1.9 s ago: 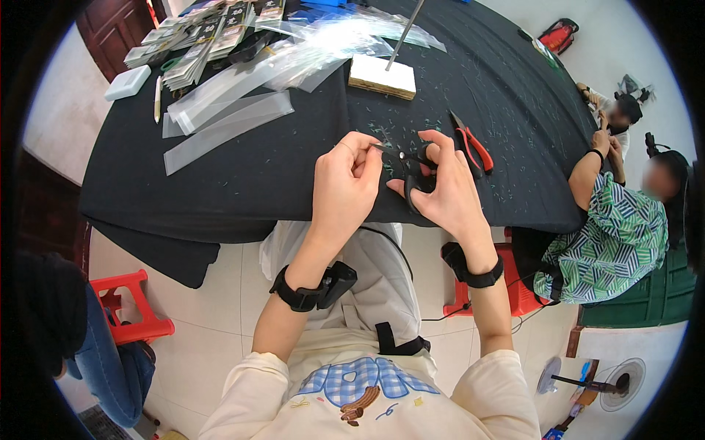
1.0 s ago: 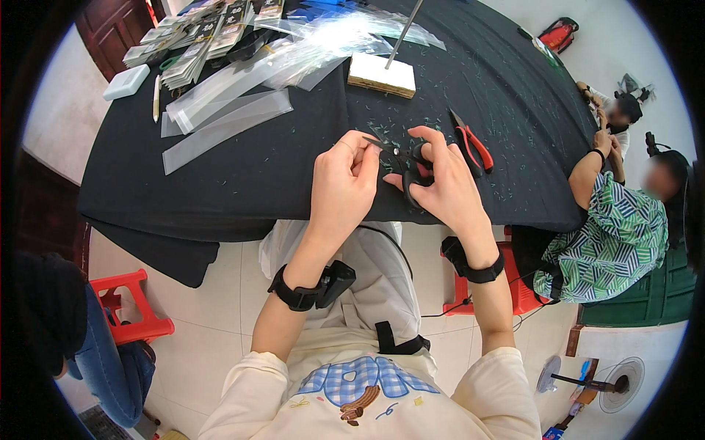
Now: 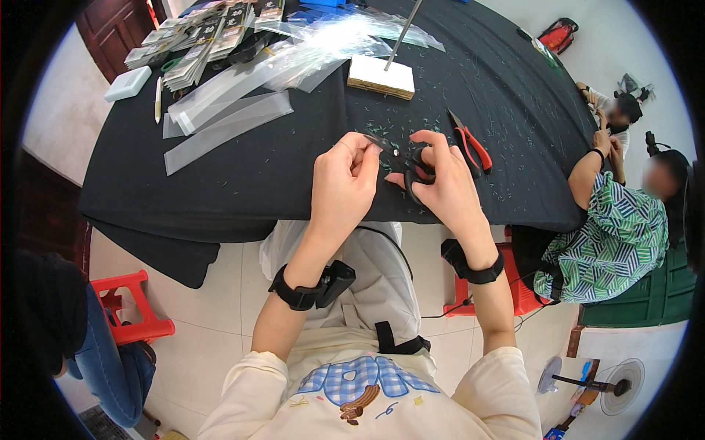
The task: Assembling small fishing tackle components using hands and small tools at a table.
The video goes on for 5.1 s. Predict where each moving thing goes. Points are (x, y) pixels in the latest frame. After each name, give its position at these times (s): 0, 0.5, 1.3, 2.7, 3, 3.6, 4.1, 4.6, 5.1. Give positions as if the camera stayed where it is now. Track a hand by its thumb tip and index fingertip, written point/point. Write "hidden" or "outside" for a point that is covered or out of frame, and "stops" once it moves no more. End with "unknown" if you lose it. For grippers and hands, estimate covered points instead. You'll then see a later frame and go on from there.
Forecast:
black scissors: (403, 157) (406, 158) (400, 157) (410, 145) (411, 145) (428, 144) (401, 159) stops
right hand: (397, 181)/(415, 139) (390, 186)/(421, 135) (395, 178)/(413, 136) (392, 144)/(411, 125) (394, 145)/(412, 127) (402, 148)/(427, 131) (382, 185)/(408, 145) (387, 185)/(406, 153) (390, 185)/(407, 158)

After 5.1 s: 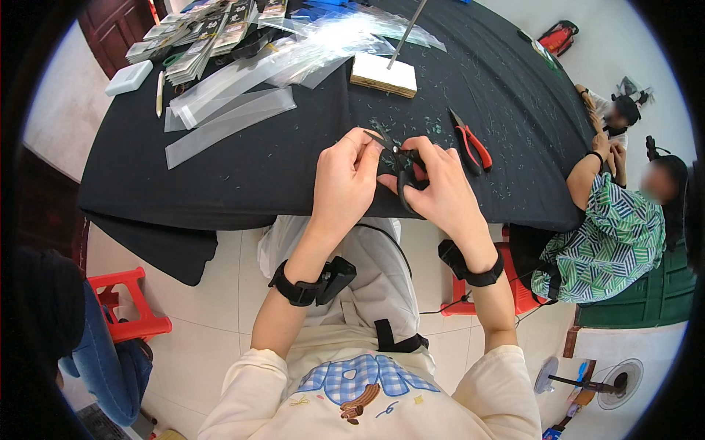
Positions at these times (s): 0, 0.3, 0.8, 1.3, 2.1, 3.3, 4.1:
black scissors: (401, 156) (401, 157) (402, 157) (415, 153) (402, 155) (427, 148) (423, 143)
right hand: (391, 182)/(409, 156) (393, 179)/(408, 156) (392, 175)/(410, 155) (392, 176)/(418, 147) (387, 178)/(405, 149) (409, 158)/(431, 143) (394, 150)/(418, 124)

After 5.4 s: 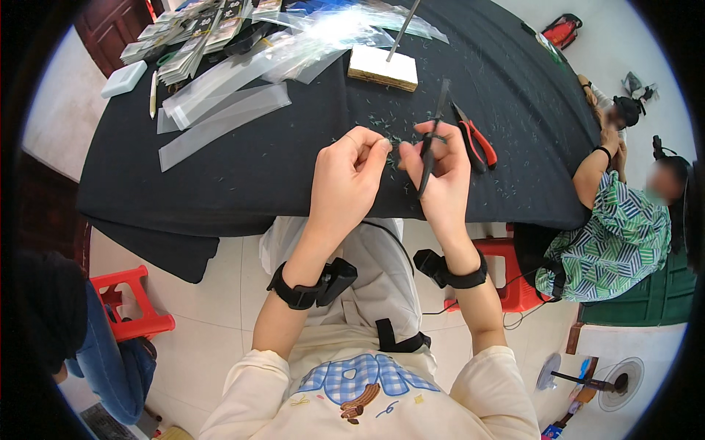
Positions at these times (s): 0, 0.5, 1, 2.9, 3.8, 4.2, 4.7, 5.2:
black scissors: (430, 142) (440, 140) (450, 148) (425, 146) (427, 145) (427, 146) (428, 146) (441, 142)

